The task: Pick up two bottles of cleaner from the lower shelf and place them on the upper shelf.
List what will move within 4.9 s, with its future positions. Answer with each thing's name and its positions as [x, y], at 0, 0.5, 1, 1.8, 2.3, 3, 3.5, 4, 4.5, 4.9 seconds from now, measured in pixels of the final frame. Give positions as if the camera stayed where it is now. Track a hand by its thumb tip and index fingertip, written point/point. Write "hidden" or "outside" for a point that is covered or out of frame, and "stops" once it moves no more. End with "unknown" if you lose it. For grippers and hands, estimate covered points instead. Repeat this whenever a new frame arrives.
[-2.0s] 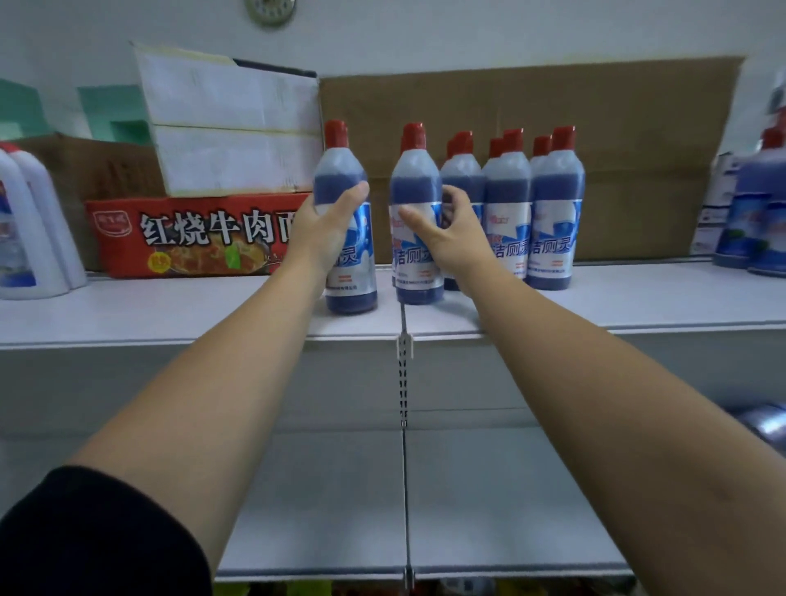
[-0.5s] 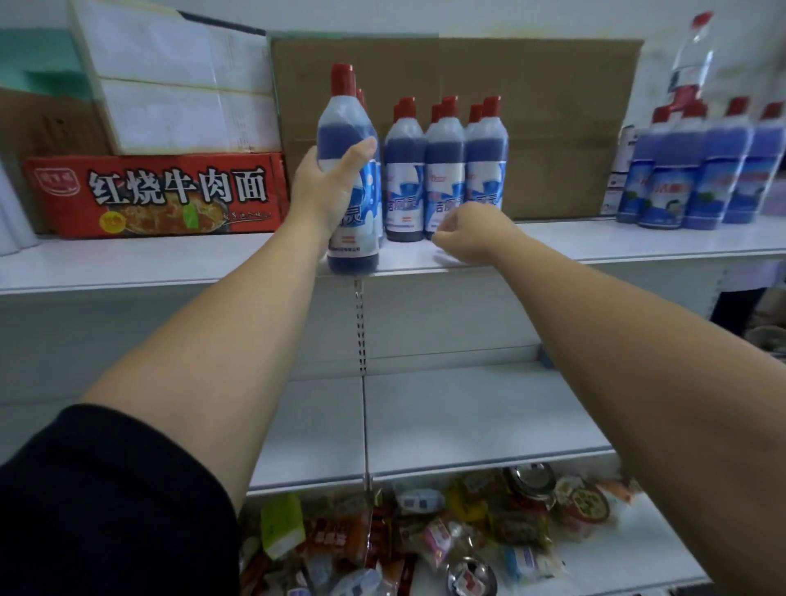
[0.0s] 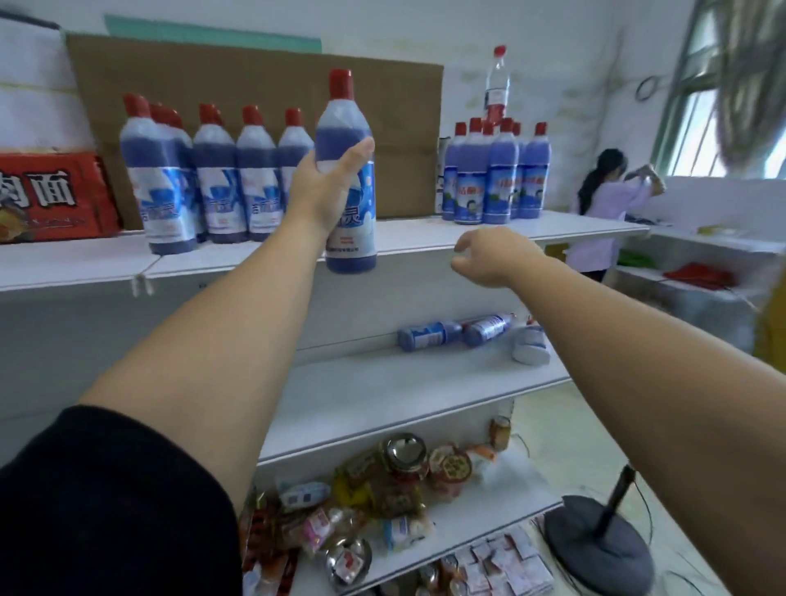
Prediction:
dark blue cleaner bottle with red cap and white-blue label: [346, 176] [519, 170] [546, 171] [529, 173] [539, 171] [515, 162] [370, 169] [224, 177] [202, 177] [198, 178]
left hand: [373, 141]/[360, 153] [551, 142]/[530, 147] [572, 152]/[546, 140] [556, 159]/[533, 132] [567, 156]/[542, 125] [549, 144]/[506, 107] [403, 146]/[350, 105] [247, 153]/[183, 103] [223, 156]/[174, 110] [217, 158]/[166, 117]
right hand: [453, 258]/[458, 249] [600, 243]/[599, 235] [591, 212]/[591, 206] [555, 201]/[550, 192] [558, 201]/[551, 193] [539, 206]/[531, 204] [422, 211]/[415, 213] [302, 228]/[303, 228] [275, 227]/[280, 232] [279, 233]/[285, 239]

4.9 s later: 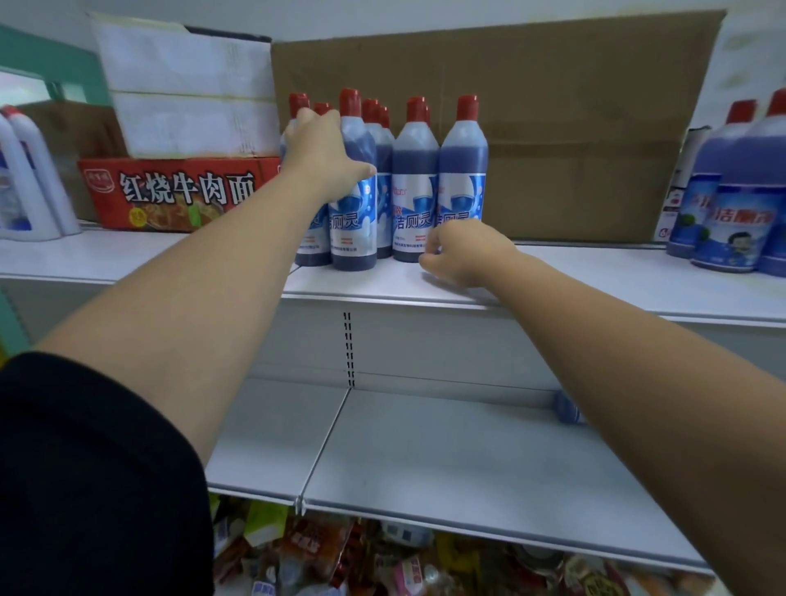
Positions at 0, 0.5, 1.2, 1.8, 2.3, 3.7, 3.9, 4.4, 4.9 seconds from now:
purple-blue cleaner bottle with red cap and cartoon label: [569, 407] [569, 407] [569, 407] [569, 407] [599, 410] [636, 431] [654, 430] [697, 326] [681, 196]
purple-blue cleaner bottle with red cap and cartoon label: [697, 427] [697, 427] [697, 427] [697, 427] [707, 430] [743, 457] [779, 467] outside outside
left hand: [374, 163]/[332, 116] [374, 249]/[320, 199] [647, 382]/[578, 325] [679, 453]/[638, 422] [612, 420]/[590, 400] [746, 456]/[715, 470] outside/[766, 485] outside outside
right hand: [425, 257]/[433, 263] [462, 278]/[465, 278] [758, 403]/[724, 358] outside [710, 433]/[711, 420] outside/[775, 483] outside outside outside

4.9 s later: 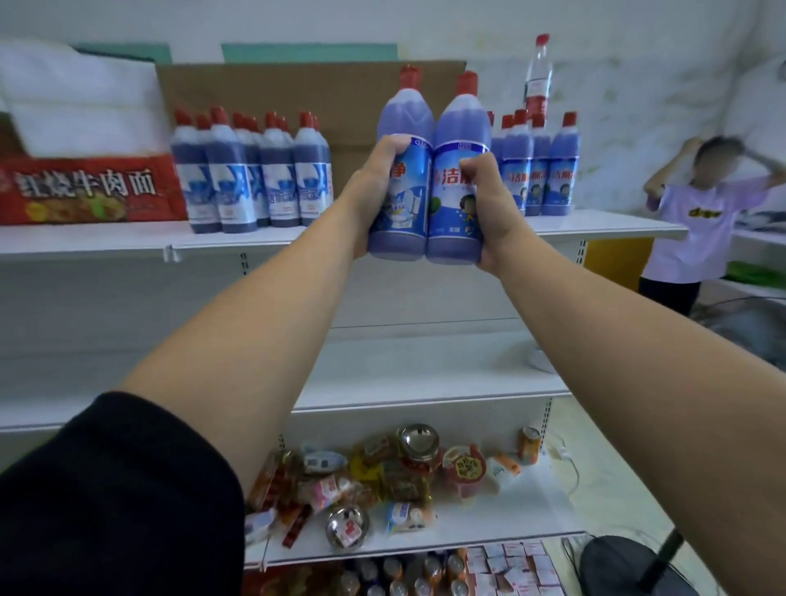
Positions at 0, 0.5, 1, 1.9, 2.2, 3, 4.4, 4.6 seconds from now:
purple-blue cleaner bottle with red cap and cartoon label: [402, 170] [329, 166] [378, 163] [561, 168] [555, 167] [550, 166] [548, 210] [548, 210]
purple-blue cleaner bottle with red cap and cartoon label: [459, 173] [380, 167] [425, 168] [605, 165] [592, 165] [586, 166] [582, 211] [582, 211]
left hand: [419, 143]/[434, 173] [335, 148]/[363, 171] [389, 149]/[408, 167] [587, 156]/[553, 156] [576, 160]/[544, 135] [563, 162]/[543, 125] [552, 222]/[536, 234] [554, 232]/[535, 237]
right hand: [451, 166]/[436, 176] [368, 160]/[368, 172] [412, 158]/[418, 169] [588, 165]/[599, 164] [576, 168]/[587, 163] [564, 198]/[583, 174] [586, 217]/[584, 225] [596, 222]/[592, 233]

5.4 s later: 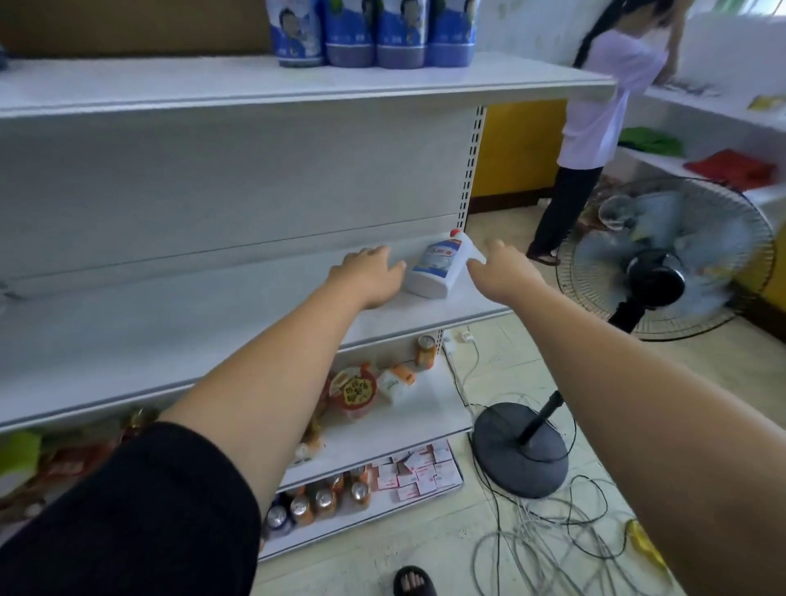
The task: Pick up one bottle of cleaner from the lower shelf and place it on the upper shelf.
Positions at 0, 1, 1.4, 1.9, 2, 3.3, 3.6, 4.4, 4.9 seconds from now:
white angled-neck toilet cleaner bottle with red cap: [438, 264] [436, 261] [420, 256] [273, 314] [197, 332] hidden hidden hidden hidden
left hand: [401, 261]/[382, 245] [440, 273]/[423, 271] [421, 291]/[402, 272] [280, 394]/[262, 355] [204, 429]/[186, 377] unknown
right hand: [473, 259]/[489, 243] [445, 232]/[457, 238] [432, 218]/[445, 211] [281, 255]/[291, 235] [199, 265]/[213, 242] unknown

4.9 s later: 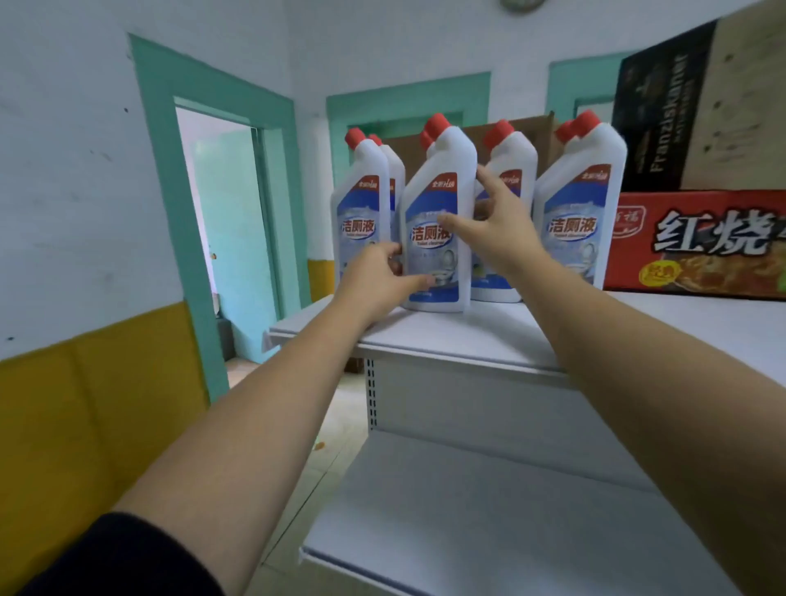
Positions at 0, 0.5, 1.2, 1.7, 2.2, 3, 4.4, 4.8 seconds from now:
left hand: [436, 277]/[420, 251] [422, 268]/[403, 251] [426, 266]/[398, 257] [384, 242]/[347, 235] [382, 250]/[373, 233] [382, 266]/[377, 240] [389, 255]/[379, 230] [390, 256]/[380, 229]
right hand: [438, 214]/[464, 170] [426, 238]/[452, 209] [434, 261]/[446, 254] [418, 268]/[439, 242] [416, 270]/[437, 253] [420, 283]/[441, 277] [527, 265]/[600, 247] [530, 264]/[599, 248]

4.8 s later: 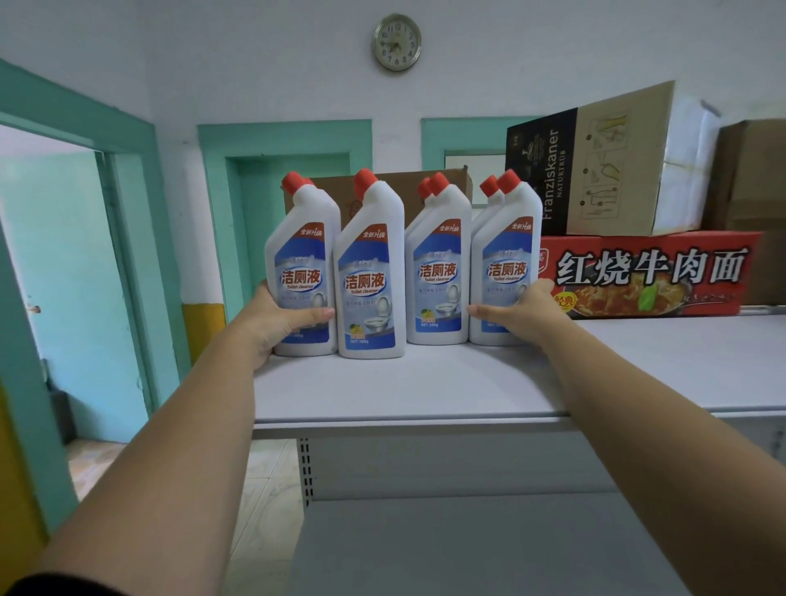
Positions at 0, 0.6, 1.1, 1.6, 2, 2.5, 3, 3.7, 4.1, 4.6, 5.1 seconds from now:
left hand: [338, 310]/[317, 279] [337, 313]/[319, 282] [338, 312]/[320, 281] [351, 304]/[280, 259] [351, 308]/[281, 264] [352, 309]/[278, 265] [355, 327]/[275, 264] [352, 325]/[277, 265] [350, 325]/[277, 270] [251, 247]/[268, 262] [280, 268]/[293, 278]
right hand: [473, 306]/[524, 287] [471, 314]/[515, 293] [473, 312]/[515, 295] [475, 313]/[518, 295] [478, 313]/[519, 295] [477, 312]/[523, 295] [479, 323]/[523, 297] [478, 321]/[522, 296] [478, 323]/[522, 296] [513, 268]/[534, 258] [499, 290]/[523, 295]

